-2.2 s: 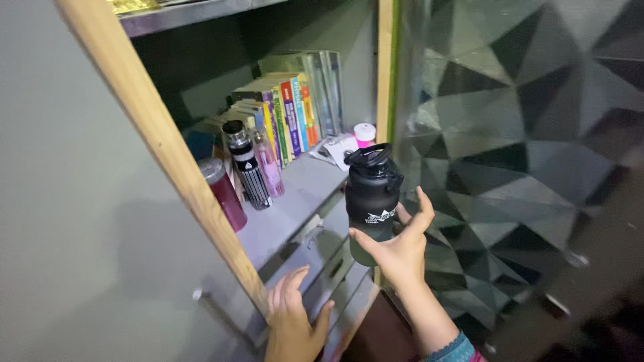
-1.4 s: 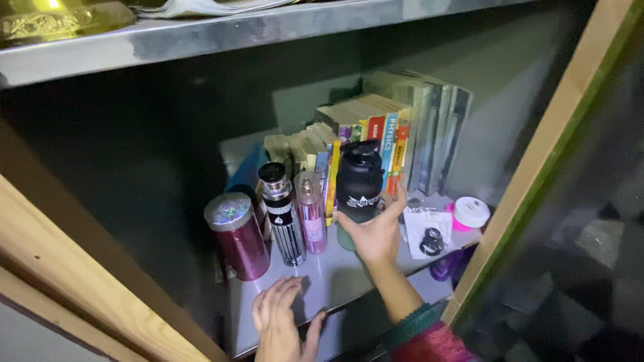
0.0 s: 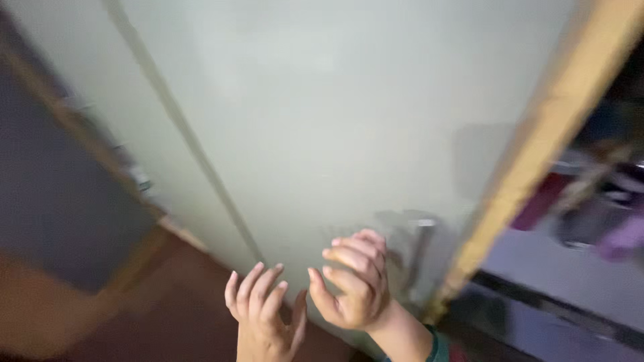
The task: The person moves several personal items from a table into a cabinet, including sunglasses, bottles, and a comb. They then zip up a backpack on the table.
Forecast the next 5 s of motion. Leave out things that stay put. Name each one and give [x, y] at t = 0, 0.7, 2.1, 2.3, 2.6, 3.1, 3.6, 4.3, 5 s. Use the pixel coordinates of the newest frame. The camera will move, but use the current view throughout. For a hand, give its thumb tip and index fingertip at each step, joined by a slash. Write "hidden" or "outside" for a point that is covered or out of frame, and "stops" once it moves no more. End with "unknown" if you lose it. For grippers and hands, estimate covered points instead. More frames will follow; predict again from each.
left hand: [302, 290]/[282, 282] outside unknown
right hand: [313, 271]/[330, 272] outside outside outside outside outside outside unknown

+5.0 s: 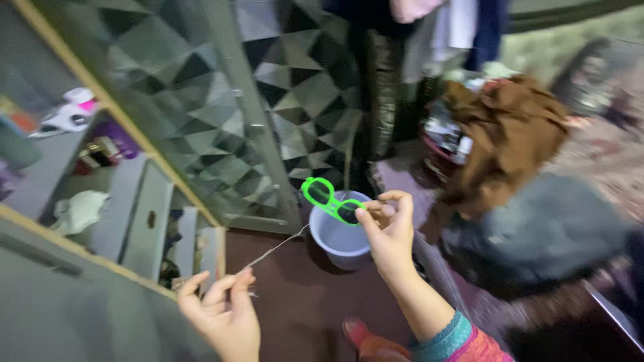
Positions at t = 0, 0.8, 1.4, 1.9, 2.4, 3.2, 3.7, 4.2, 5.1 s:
green sunglasses: [335, 201] [214, 177] [120, 187] [90, 187] [58, 208] [29, 148] hidden hidden hidden
left hand: [244, 275]/[204, 274] [181, 244]/[172, 236] [121, 205]/[92, 203] [84, 203]/[65, 199] [96, 203]/[71, 200] [82, 248]/[53, 246] [96, 347]/[69, 356] outside outside
right hand: [360, 212]/[382, 199] [237, 186]/[246, 170] [140, 205]/[143, 186] [102, 180]/[89, 169] [63, 197]/[56, 186] [40, 182]/[48, 163] [45, 325]/[14, 313] outside unknown

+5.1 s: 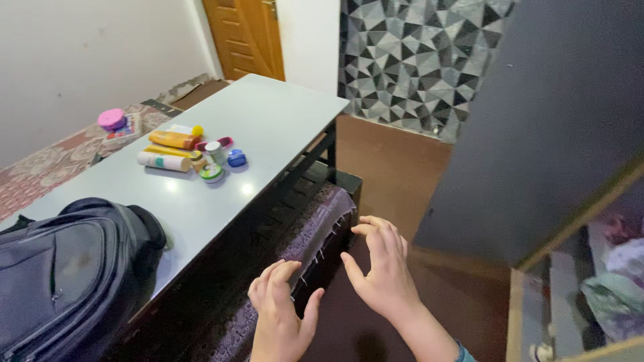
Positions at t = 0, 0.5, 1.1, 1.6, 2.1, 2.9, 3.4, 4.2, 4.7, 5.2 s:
pink sunglasses: [214, 144] [214, 144] [214, 144] [207, 151] [194, 136] [58, 355] outside hidden hidden hidden
left hand: [318, 295]/[294, 263] [242, 215]/[219, 187] [180, 192]/[151, 170] [192, 184]/[163, 167] [195, 189]/[166, 174] [105, 351]/outside outside unknown
right hand: [345, 256]/[356, 230] [268, 192]/[275, 171] [229, 138]/[225, 122] [220, 150]/[210, 137] [209, 136]/[206, 122] [107, 322]/[78, 302] outside unknown

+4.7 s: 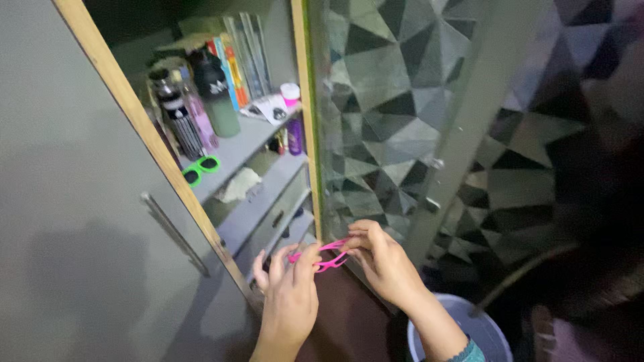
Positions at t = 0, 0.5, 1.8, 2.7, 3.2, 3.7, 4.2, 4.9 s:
pink sunglasses: [320, 256] [284, 168] [209, 158] [217, 156] stops
left hand: [312, 271]/[315, 244] [242, 191]/[229, 181] [206, 200]/[176, 191] outside outside unknown
right hand: [355, 252]/[355, 228] [311, 162]/[316, 144] [221, 147]/[217, 134] outside unknown

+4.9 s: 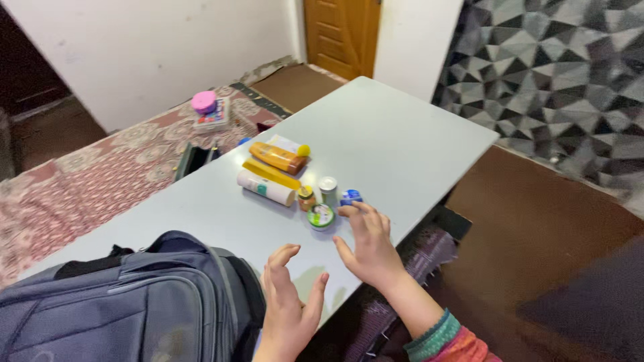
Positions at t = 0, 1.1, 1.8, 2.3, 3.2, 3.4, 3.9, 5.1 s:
white bottle with teal label: [266, 188] [252, 177] outside hidden hidden hidden hidden hidden
left hand: [323, 277]/[293, 247] [265, 261]/[228, 259] outside unknown
right hand: [337, 240]/[342, 210] [257, 190]/[256, 166] outside/[199, 346] outside unknown

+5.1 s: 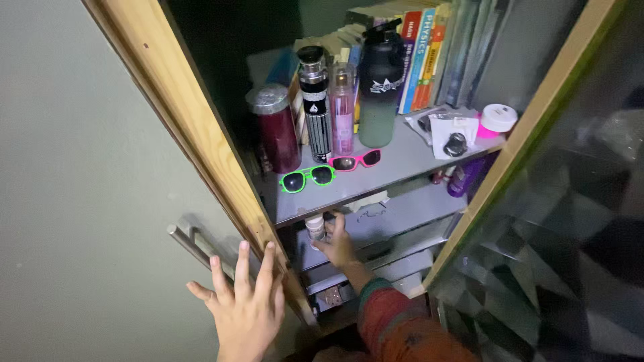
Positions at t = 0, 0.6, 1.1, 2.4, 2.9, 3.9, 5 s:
white bottle with teal label: [317, 230] [309, 231] [300, 233] [279, 221] [279, 221] hidden hidden
left hand: [277, 277]/[271, 246] [277, 299]/[269, 265] [280, 298]/[265, 272] [275, 302]/[253, 281] [253, 333]/[220, 320] unknown
right hand: [313, 243]/[333, 215] [302, 244]/[317, 217] [294, 245]/[299, 227] [344, 200]/[340, 191] [288, 311]/[281, 308] unknown

